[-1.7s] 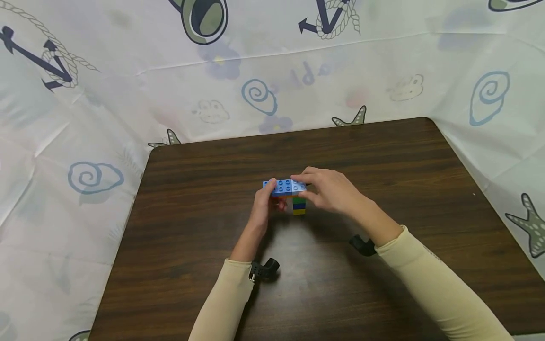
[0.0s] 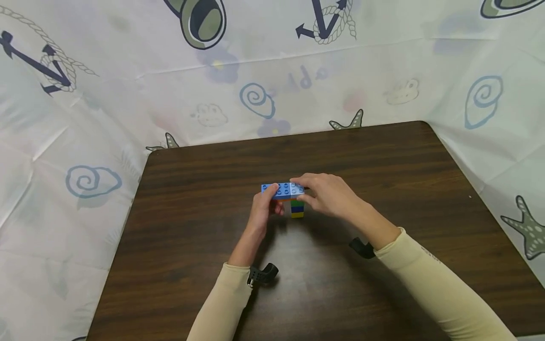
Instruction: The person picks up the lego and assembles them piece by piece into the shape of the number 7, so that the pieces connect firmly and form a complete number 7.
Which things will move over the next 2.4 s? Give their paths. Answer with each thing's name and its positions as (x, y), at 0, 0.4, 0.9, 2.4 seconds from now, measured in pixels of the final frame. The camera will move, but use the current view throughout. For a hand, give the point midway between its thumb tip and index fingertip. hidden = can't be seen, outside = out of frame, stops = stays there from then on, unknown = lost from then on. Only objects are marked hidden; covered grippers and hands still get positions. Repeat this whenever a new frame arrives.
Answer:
multicolored lego number 7: (290, 195) (291, 195) (293, 194) (302, 209)
left hand: (274, 191) (274, 190) (267, 183) (271, 199)

